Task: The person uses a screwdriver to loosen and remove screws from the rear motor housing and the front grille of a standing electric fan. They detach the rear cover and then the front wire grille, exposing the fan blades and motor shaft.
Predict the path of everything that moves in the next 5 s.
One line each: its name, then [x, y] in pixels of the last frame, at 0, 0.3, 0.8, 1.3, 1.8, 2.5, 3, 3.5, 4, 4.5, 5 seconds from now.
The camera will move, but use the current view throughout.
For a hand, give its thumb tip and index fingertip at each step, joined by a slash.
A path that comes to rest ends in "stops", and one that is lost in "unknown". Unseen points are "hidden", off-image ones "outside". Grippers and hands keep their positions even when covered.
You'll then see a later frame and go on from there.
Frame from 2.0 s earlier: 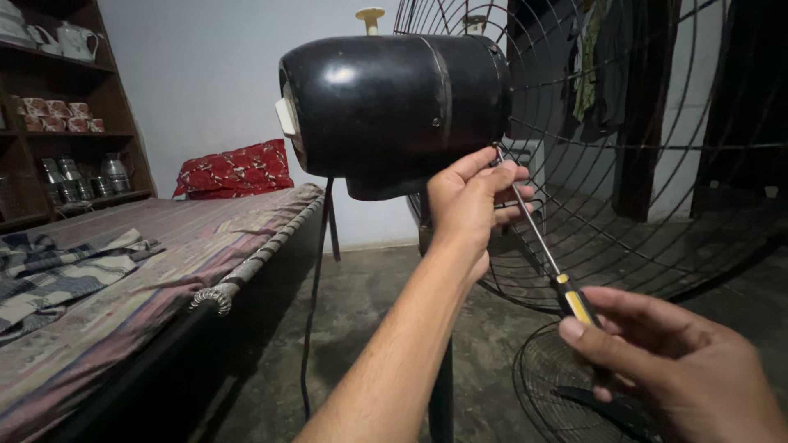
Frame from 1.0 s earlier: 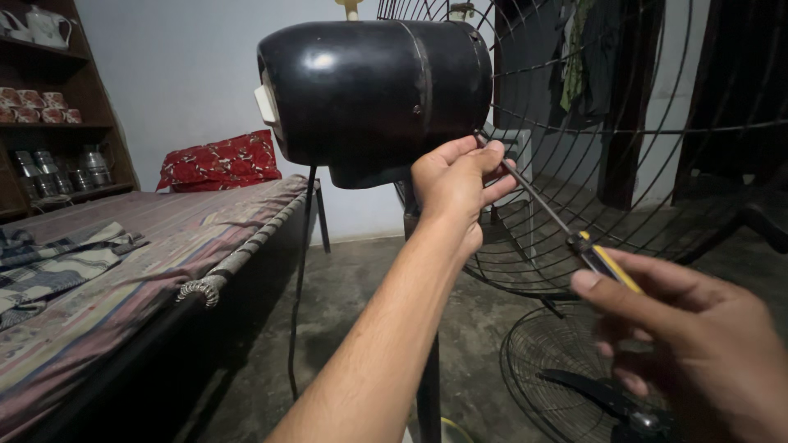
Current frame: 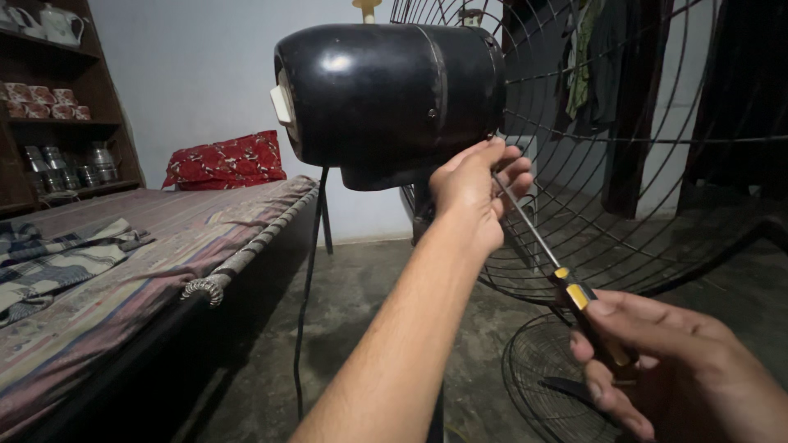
black and yellow screwdriver: [561, 273] [582, 263] [581, 249] [576, 245] [574, 249] [571, 213] [566, 244] [578, 251] [543, 209] [562, 256] [566, 282]
right hand: [611, 310]/[586, 330] [631, 284]/[574, 291] [630, 261]/[568, 254] [618, 266]/[564, 246] [610, 259]/[563, 249] [594, 264]/[589, 219] [560, 260]/[561, 221] [611, 250]/[546, 237] [587, 253]/[583, 232] [590, 253]/[555, 259] [594, 269]/[561, 286]

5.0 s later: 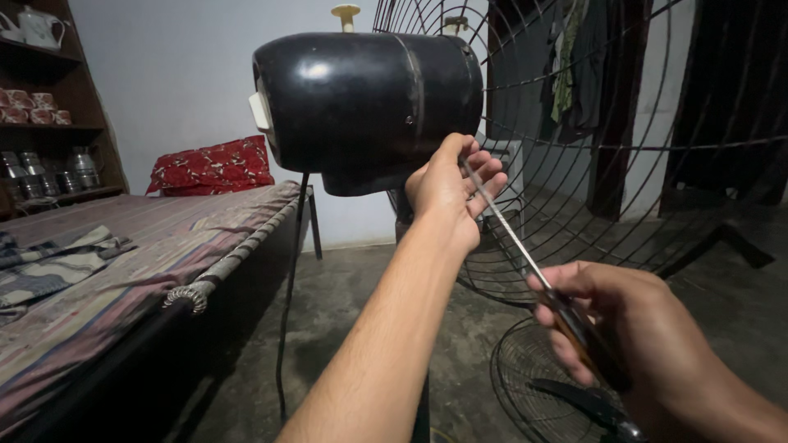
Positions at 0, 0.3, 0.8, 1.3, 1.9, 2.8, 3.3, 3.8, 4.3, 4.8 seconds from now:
black and yellow screwdriver: [545, 287] [570, 274] [573, 226] [571, 203] [558, 224] [512, 410] outside outside outside outside
small metal screw: hidden hidden [497, 186] [489, 189] [454, 221] [447, 398] [445, 432] outside outside outside
small metal nut: hidden hidden hidden [495, 191] [483, 205] hidden hidden outside outside outside
left hand: [468, 142]/[474, 151] [480, 148]/[488, 161] [487, 176]/[497, 185] [483, 181]/[487, 199] [442, 217]/[452, 228] [444, 401]/[451, 401] [438, 438]/[447, 425] outside outside outside
right hand: [572, 273]/[541, 290] [558, 272]/[581, 313] [519, 238]/[506, 236] [495, 201]/[493, 190] [487, 217]/[476, 213] [453, 414]/[445, 400] [454, 440]/[446, 434] outside outside outside

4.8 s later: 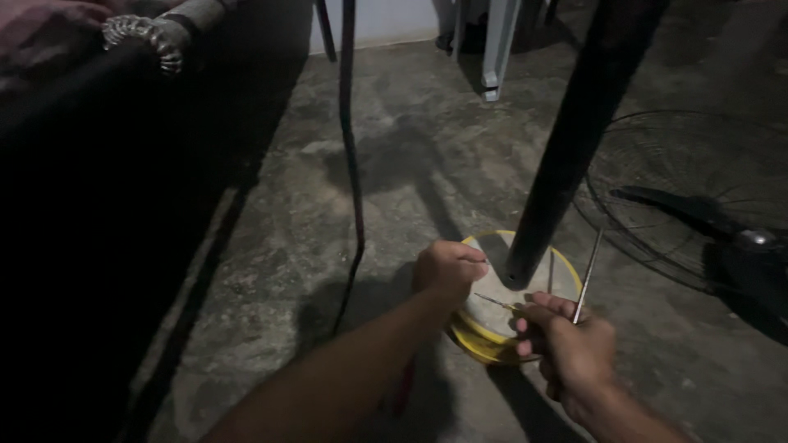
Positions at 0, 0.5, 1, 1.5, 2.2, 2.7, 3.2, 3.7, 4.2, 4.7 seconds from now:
black and yellow screwdriver: [576, 317] [577, 323] [582, 333] [546, 373] [489, 400] [471, 386] [487, 405] [488, 374] [521, 380] [518, 371]
small metal screw: [485, 262] [476, 265] [467, 268] stops
small yellow tester screwdriver: [510, 308] [517, 315] [526, 309] [500, 328] [456, 385] [450, 379] [456, 391] [449, 360] [451, 343] [451, 343]
red-handled pliers: [405, 384] [405, 384] [405, 384] [394, 373] [382, 362] [368, 394] [359, 408] [369, 400] [375, 371] [375, 371]
left hand: [484, 268]/[482, 260] [484, 272]/[480, 266] [477, 270]/[473, 268] [492, 337]/[494, 337] [417, 404]/[417, 380] outside/[417, 422] outside/[410, 408] outside/[433, 427] [419, 416]/[425, 392] [424, 340]/[430, 321]
right hand: [533, 311]/[535, 302] [540, 317]/[539, 317] [534, 323]/[539, 317] [501, 357]/[501, 351] [454, 400]/[461, 398] [455, 387]/[475, 389] [465, 415]/[479, 416] [472, 380]/[484, 379] [507, 379]/[513, 372] [511, 358]/[520, 366]

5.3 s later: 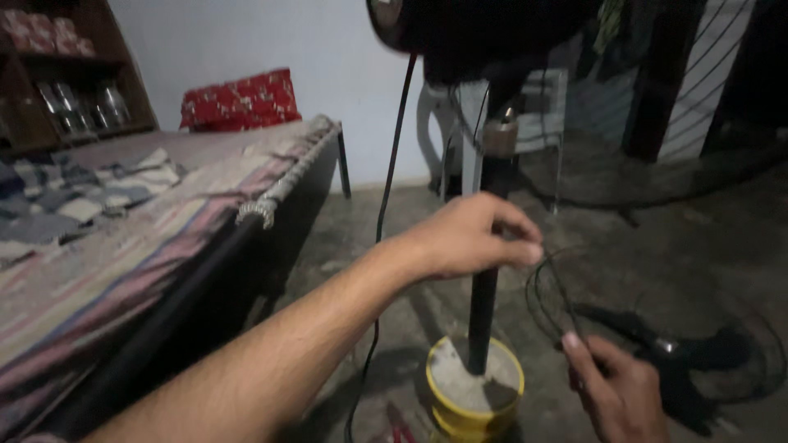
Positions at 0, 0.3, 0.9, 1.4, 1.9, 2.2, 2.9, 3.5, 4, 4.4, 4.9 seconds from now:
black and yellow screwdriver: [579, 335] [595, 278] [660, 93] [586, 62] [568, 50] [570, 42] outside [559, 11] outside outside [669, 27]
left hand: [538, 260]/[538, 240] [601, 177]/[594, 180] [478, 11]/outside [477, 20]/outside [512, 72]/outside [531, 85]/outside [559, 37]/outside outside outside [534, 56]/outside [533, 52]/outside
right hand: [575, 342]/[577, 370] [584, 275]/[571, 310] [650, 96]/[608, 117] [552, 73]/[587, 37] [534, 56]/[576, 23] [546, 65]/[582, 23] outside/[560, 22] [590, 11]/[607, 49] outside [712, 2]/outside [674, 51]/[681, 36]

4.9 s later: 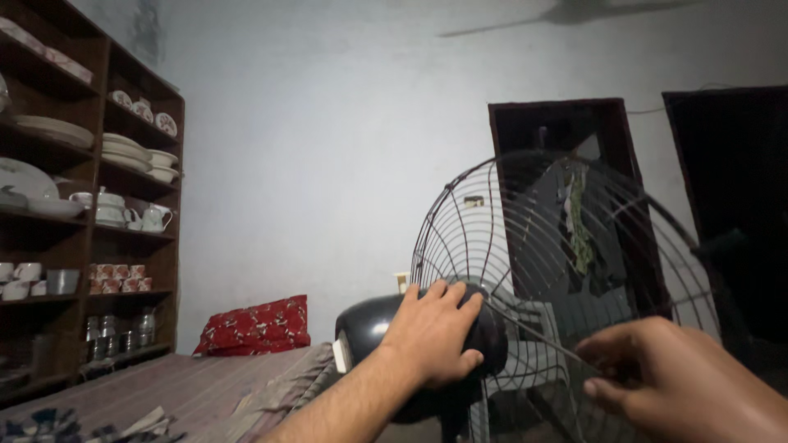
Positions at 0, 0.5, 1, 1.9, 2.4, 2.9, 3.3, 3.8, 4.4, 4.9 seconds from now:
black and yellow screwdriver: [579, 359] [573, 368] [570, 340] [568, 295] [572, 292] [569, 292] [570, 291] [568, 288] [560, 258] [553, 245]
left hand: [475, 361]/[473, 297] [481, 355]/[481, 301] [485, 327]/[482, 304] [472, 308]/[481, 298] [458, 314]/[475, 304] [460, 312]/[475, 304] [463, 311]/[475, 301] [493, 318]/[492, 306] [484, 312]/[477, 312] [494, 315]/[482, 282]
right hand: [587, 389]/[592, 362] [587, 385]/[589, 367] [586, 355]/[583, 356] [575, 285]/[579, 289] [581, 284]/[584, 290] [577, 282]/[583, 288] [579, 282]/[583, 286] [575, 282]/[584, 286] [554, 247]/[557, 235] [547, 208]/[564, 202]

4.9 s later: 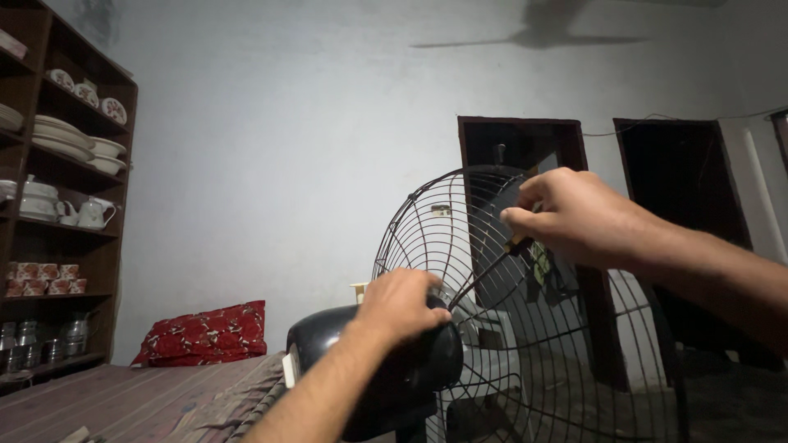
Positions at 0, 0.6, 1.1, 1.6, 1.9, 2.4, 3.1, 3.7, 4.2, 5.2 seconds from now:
left hand: [451, 318]/[441, 286] [454, 350]/[416, 297] [455, 351]/[418, 298] [455, 350]/[419, 297] [454, 337]/[422, 297] [455, 320]/[425, 300] [451, 330]/[426, 299] [456, 350]/[426, 293] [457, 351]/[425, 297] [460, 352]/[428, 291]
right hand: [502, 218]/[519, 213] [505, 225]/[524, 234] [503, 236]/[510, 231] [496, 228]/[519, 230] [507, 249]/[516, 234] [495, 225]/[519, 220] [512, 248]/[510, 230] [508, 235]/[525, 228] [505, 235]/[524, 224] [505, 230]/[523, 219]

